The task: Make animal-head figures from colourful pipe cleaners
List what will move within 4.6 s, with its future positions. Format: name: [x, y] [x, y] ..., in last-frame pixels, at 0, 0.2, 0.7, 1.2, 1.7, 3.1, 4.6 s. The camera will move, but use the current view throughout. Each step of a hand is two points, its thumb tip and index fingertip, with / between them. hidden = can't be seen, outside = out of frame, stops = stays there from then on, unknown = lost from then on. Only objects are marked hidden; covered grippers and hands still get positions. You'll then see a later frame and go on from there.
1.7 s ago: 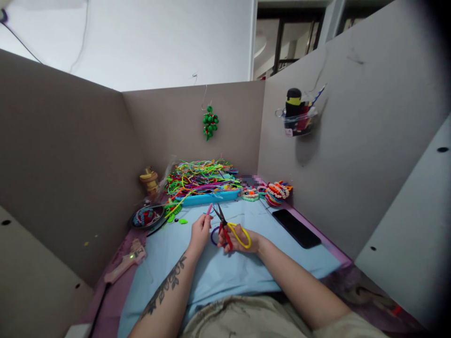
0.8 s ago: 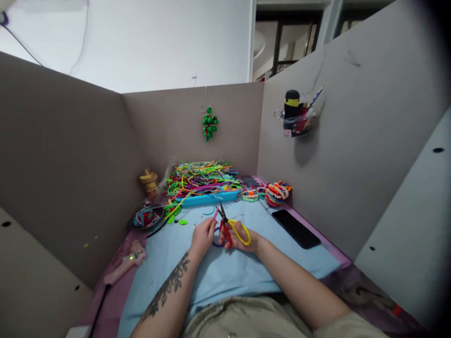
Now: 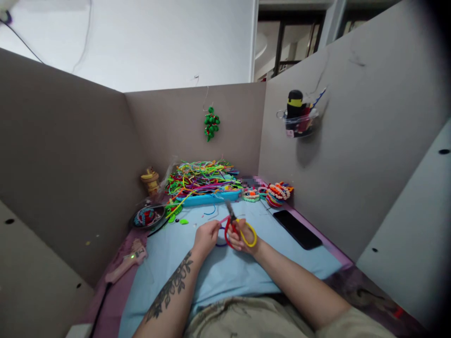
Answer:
red and yellow scissors: [237, 228] [258, 213] [257, 213] [259, 212] [256, 213] [244, 220] [244, 220]
pink pipe cleaner pieces: [223, 222] [213, 212] [193, 212] [175, 212] [177, 200] [190, 217] [195, 207]
yellow pipe cleaner: [183, 202] [183, 202] [186, 198] [185, 202] [187, 185] [181, 211] [194, 200]
left hand: [219, 225]/[221, 231] [211, 220]/[214, 223] [178, 206]/[180, 207] [172, 215]/[171, 220] [186, 199]/[190, 206] [195, 212]/[202, 212] [201, 213]/[204, 216]
right hand: [245, 215]/[233, 227] [260, 200]/[255, 211] [252, 201]/[254, 211] [254, 201]/[256, 211] [251, 203]/[253, 212] [207, 231]/[208, 233] [210, 224]/[211, 227]

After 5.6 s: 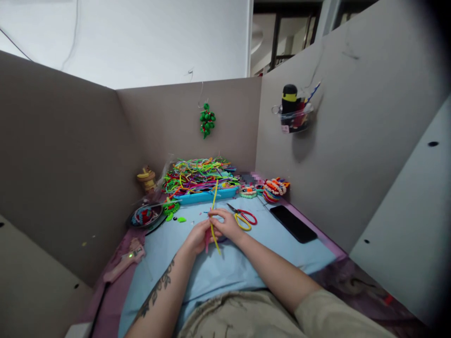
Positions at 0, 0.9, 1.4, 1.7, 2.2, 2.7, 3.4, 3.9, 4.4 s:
pink pipe cleaner pieces: [207, 238] [198, 222] [190, 214] [192, 216] [191, 211] [193, 209] [217, 224] [219, 222] [214, 231]
yellow pipe cleaner: [212, 218] [188, 204] [188, 205] [188, 207] [192, 205] [196, 201] [227, 206] [229, 208] [223, 219]
left hand: [213, 220]/[216, 222] [194, 211]/[196, 213] [191, 210]/[194, 212] [190, 210]/[192, 212] [193, 210]/[197, 213] [198, 211]/[200, 215] [217, 226]/[218, 235] [215, 227]/[218, 236] [210, 219]/[221, 231]
right hand: [213, 217]/[210, 213] [207, 230]/[205, 234] [207, 233]/[205, 237] [205, 238]/[206, 235] [204, 238]/[208, 235] [204, 244]/[209, 236] [216, 220]/[214, 221] [222, 214]/[224, 213] [222, 215]/[223, 215]

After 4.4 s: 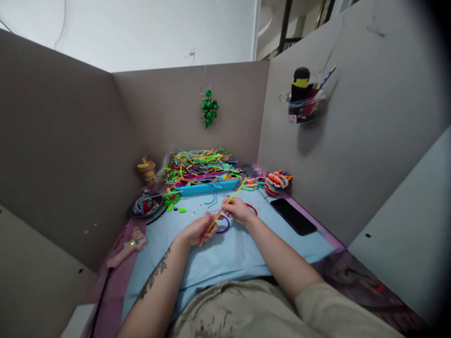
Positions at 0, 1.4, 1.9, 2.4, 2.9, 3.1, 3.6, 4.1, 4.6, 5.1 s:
red and yellow scissors: [251, 208] hidden [219, 219] [219, 220] [204, 210] [205, 206] [241, 202] [247, 204] stops
pink pipe cleaner pieces: [214, 222] [189, 204] [195, 206] hidden hidden hidden [187, 222] [197, 212] [199, 205] [210, 209]
yellow pipe cleaner: [223, 210] [198, 189] [203, 192] [212, 198] [193, 194] [182, 200] [181, 210] [198, 211] [205, 209] [212, 214]
left hand: [210, 210]/[221, 221] [191, 204]/[195, 207] [196, 207]/[201, 207] [205, 211]/[208, 211] [189, 204]/[193, 205] [185, 201]/[188, 204] [179, 199]/[182, 200] [192, 203]/[191, 203] [206, 208]/[207, 207] [213, 214]/[216, 216]

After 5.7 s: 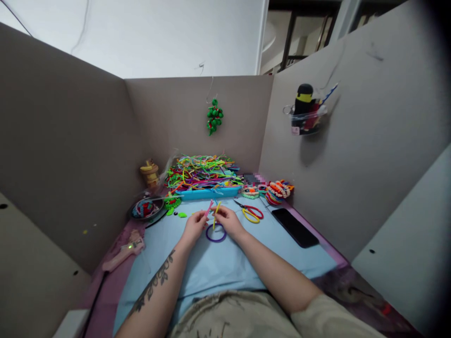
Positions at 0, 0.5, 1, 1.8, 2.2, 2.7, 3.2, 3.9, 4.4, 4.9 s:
pink pipe cleaner pieces: [209, 210] [213, 212] [207, 209] [212, 214] [212, 218] [211, 219] [213, 223] [211, 223] [204, 214] [200, 209]
yellow pipe cleaner: [216, 216] [211, 218] [204, 215] [208, 216] [211, 219] [212, 219] [215, 222] [208, 218] [207, 212] [201, 210]
left hand: [209, 216]/[210, 214] [212, 219]/[212, 220] [208, 213]/[206, 218] [209, 215]/[206, 219] [212, 218]/[210, 221] [213, 217]/[214, 220] [215, 221]/[213, 224] [213, 219]/[213, 220] [207, 212]/[205, 214] [202, 209]/[200, 210]
right hand: [214, 214]/[211, 210] [211, 218]/[217, 214] [211, 219]/[214, 211] [223, 206]/[225, 211] [214, 214]/[215, 215] [212, 214]/[212, 214] [211, 216]/[214, 207] [213, 221]/[213, 218] [226, 201]/[218, 209] [207, 223]/[210, 226]

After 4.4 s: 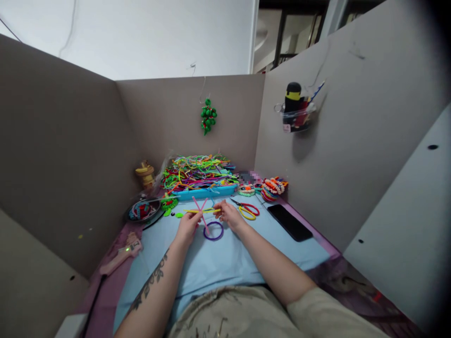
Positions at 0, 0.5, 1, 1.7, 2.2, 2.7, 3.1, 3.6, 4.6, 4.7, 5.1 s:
pink pipe cleaner pieces: [201, 213] [196, 209] [197, 210] [206, 213] [172, 206] [160, 207] [166, 206] [168, 205] [173, 207] [173, 207] [177, 206]
yellow pipe cleaner: [204, 211] [197, 210] [199, 212] [209, 214] [169, 204] [160, 205] [163, 206] [165, 205] [172, 205] [172, 205] [177, 205]
left hand: [203, 212]/[201, 213] [199, 209]/[197, 210] [199, 209]/[198, 214] [208, 212]/[207, 216] [171, 204]/[171, 208] [160, 206]/[161, 208] [166, 205]/[166, 207] [168, 205]/[168, 208] [174, 204]/[173, 209] [174, 204]/[173, 209] [178, 205]/[177, 210]
right hand: [222, 200]/[214, 208] [204, 222]/[207, 225] [206, 221]/[208, 226] [206, 217]/[209, 217] [223, 202]/[224, 205] [207, 212]/[204, 214] [200, 211]/[197, 211] [209, 202]/[203, 201] [212, 207]/[211, 207] [211, 208]/[212, 207] [200, 201]/[202, 202]

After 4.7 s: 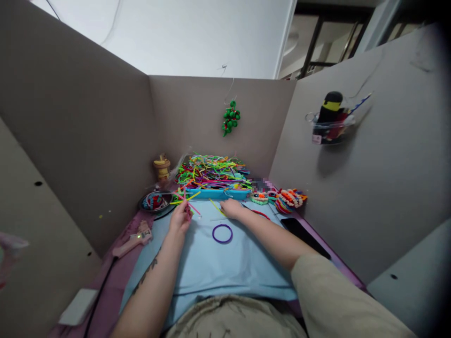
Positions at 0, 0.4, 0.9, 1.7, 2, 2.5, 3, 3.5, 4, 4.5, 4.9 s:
pink pipe cleaner pieces: [187, 202] [191, 202] [197, 203] [200, 203] [201, 204] [199, 203] [200, 203] [201, 205] [211, 206] [222, 219] [218, 216]
yellow pipe cleaner: [186, 200] [191, 201] [197, 203] [200, 204] [201, 205] [199, 202] [200, 204] [201, 206] [204, 208] [215, 223] [211, 218]
orange pipe cleaner: hidden hidden [225, 209] [213, 208] [214, 226] [220, 224] [221, 224] [214, 215] [226, 211] stops
blue pipe cleaner: [229, 194] [229, 193] [229, 191] [233, 195] [234, 197] [227, 203] [226, 205] [232, 208] [238, 210] [240, 205] [240, 205]
left hand: [188, 199]/[186, 204] [192, 201]/[190, 206] [198, 203]/[197, 208] [201, 204]/[198, 208] [202, 204]/[200, 207] [201, 204]/[199, 206] [201, 204]/[199, 207] [203, 204]/[201, 208] [210, 211]/[209, 209] [216, 221]/[217, 217] [212, 218]/[213, 213]
right hand: [222, 210]/[223, 208] [213, 201]/[215, 202] [237, 198]/[232, 190] [243, 195]/[244, 195] [248, 195]/[251, 196] [235, 206]/[232, 205] [225, 233]/[222, 231] [221, 208]/[219, 205] [238, 204]/[238, 208] [233, 204]/[229, 216] [224, 212]/[223, 226]

